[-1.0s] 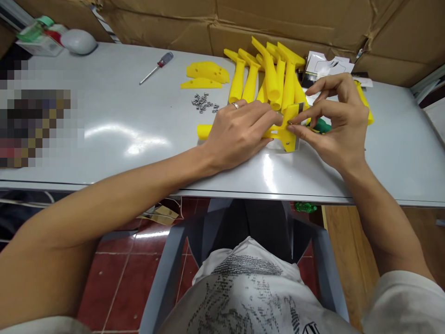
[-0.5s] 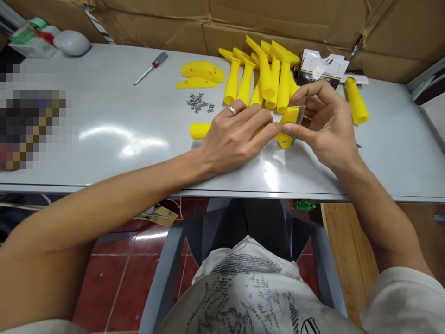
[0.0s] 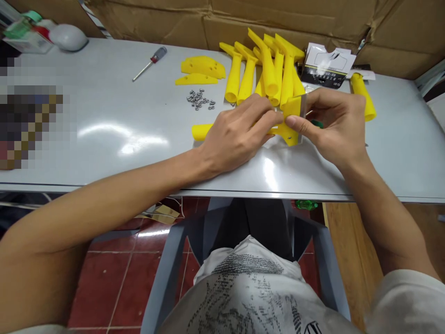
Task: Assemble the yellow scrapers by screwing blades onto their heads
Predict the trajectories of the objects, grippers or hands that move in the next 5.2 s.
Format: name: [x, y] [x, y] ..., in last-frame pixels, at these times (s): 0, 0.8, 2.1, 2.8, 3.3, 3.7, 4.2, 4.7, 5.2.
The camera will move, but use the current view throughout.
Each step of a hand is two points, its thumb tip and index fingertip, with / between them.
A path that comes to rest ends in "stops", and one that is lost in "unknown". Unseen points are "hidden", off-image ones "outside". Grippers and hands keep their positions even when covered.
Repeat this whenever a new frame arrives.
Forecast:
yellow scraper with blade: [268, 130] [253, 109] [259, 123] [258, 119] [260, 125] [258, 133] [248, 137] [246, 133] [243, 131]
green and yellow screwdriver: [317, 124] [317, 124] [317, 124] [317, 124] [317, 124] [317, 124] [329, 125] [337, 45] [323, 59]
left hand: [275, 135]/[280, 123] [275, 129]/[265, 119] [287, 154]/[273, 132] [280, 148]/[274, 131] unknown
right hand: [275, 121]/[291, 120] [291, 138]/[288, 143] [288, 117]/[290, 121] [288, 119]/[291, 119] [272, 135]/[291, 123] [277, 133]/[282, 135] [315, 132]/[306, 112] [335, 44]/outside [314, 73]/outside

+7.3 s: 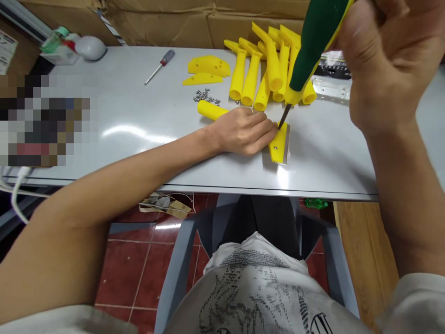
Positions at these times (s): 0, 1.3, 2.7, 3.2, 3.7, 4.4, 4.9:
yellow scraper with blade: [248, 129] [249, 130] [243, 118] [254, 136] [252, 134] [252, 135] [256, 129]
green and yellow screwdriver: hidden [314, 52] [314, 125] [348, 65] [338, 64] [317, 59] [320, 58]
left hand: [268, 130]/[269, 133] [266, 130]/[265, 134] [261, 127]/[265, 126] [273, 144]/[269, 138] [268, 142]/[272, 137] [268, 139]/[272, 137] [261, 137]/[262, 126]

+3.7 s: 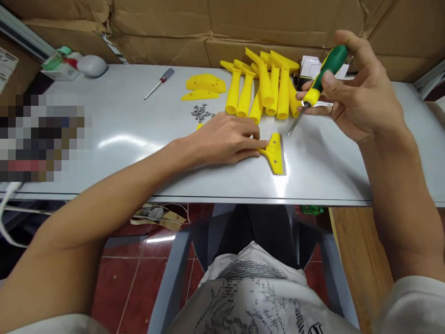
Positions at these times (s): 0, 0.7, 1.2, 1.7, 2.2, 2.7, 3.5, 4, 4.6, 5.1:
yellow scraper with blade: [247, 145] [247, 145] [250, 140] [255, 158] [252, 148] [248, 142] stops
green and yellow screwdriver: [320, 85] [302, 85] [304, 84] [306, 83] [309, 82] [299, 89] [300, 85] [311, 83] [303, 86] [303, 84]
left hand: [262, 152]/[266, 147] [262, 149]/[266, 146] [255, 147]/[256, 137] [260, 163]/[266, 158] [248, 150]/[265, 148] [243, 143]/[262, 144] [255, 146]/[261, 146] [260, 147]/[257, 148] [260, 146]/[261, 147] [257, 142]/[260, 147]
right hand: [308, 86]/[334, 36] [293, 111]/[317, 32] unknown

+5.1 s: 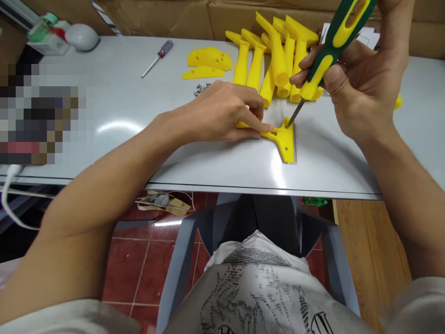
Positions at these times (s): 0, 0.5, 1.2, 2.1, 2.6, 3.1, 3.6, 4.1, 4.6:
yellow scraper with blade: [257, 131] [258, 131] [258, 131] [264, 133] [263, 131] [259, 137] [238, 93] [226, 93] [240, 96]
green and yellow screwdriver: [325, 58] [328, 57] hidden [359, 29] [367, 15] outside [327, 118] [332, 118] [332, 118]
left hand: [268, 128]/[269, 134] [268, 130]/[268, 133] [263, 129]/[268, 134] [274, 136]/[279, 134] [277, 132]/[273, 133] [259, 143]/[281, 131] [261, 105]/[258, 100] [281, 77]/[250, 92] [260, 28]/[255, 60]
right hand: [319, 112]/outside [325, 93]/outside [323, 95]/outside [312, 74]/outside [342, 74]/outside [327, 91]/[329, 12] [314, 131]/[300, 118] [340, 70]/[343, 42] [341, 59]/[351, 37]

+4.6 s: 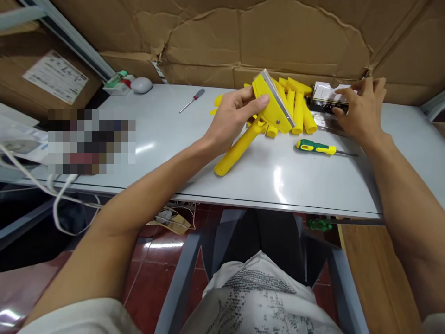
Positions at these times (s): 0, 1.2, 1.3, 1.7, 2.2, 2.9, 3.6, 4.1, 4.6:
yellow scraper with blade: [254, 130] [267, 64] [271, 68] [297, 108] [299, 120] [314, 145] [362, 104] [380, 121] [379, 127]
black and white packaging card: [331, 97] [331, 87] [332, 89] [322, 129] [310, 125] [293, 119] [349, 66] [372, 96] [371, 97]
left hand: [270, 93]/[266, 108] [238, 74]/[218, 87] [240, 76]/[219, 88] [269, 111]/[246, 111] [279, 132]/[250, 130] [286, 127]/[273, 123] [262, 102]/[259, 96] [258, 107]/[260, 101] [259, 109]/[259, 107]
right hand: [328, 104]/[335, 89] [317, 94]/[329, 94] [312, 101]/[327, 88] [302, 153]/[301, 119] unknown

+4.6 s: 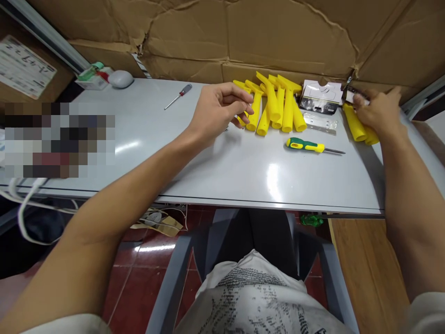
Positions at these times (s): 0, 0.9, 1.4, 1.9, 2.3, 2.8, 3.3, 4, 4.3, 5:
yellow scraper handle: [272, 98] [265, 96] [282, 31] [324, 39] [300, 61] [294, 65] [322, 47] [240, 96] [247, 141] [247, 152]
left hand: [249, 107]/[249, 105] [256, 125]/[263, 108] unknown
right hand: [363, 91]/[370, 85] [259, 109]/[259, 100] [279, 53]/[285, 39] [291, 104]/[297, 82] [277, 131]/[282, 95] [279, 124]/[282, 94] [303, 84]/[297, 70] [296, 122]/[293, 124] [318, 130]/[317, 113] [329, 107]/[335, 86]

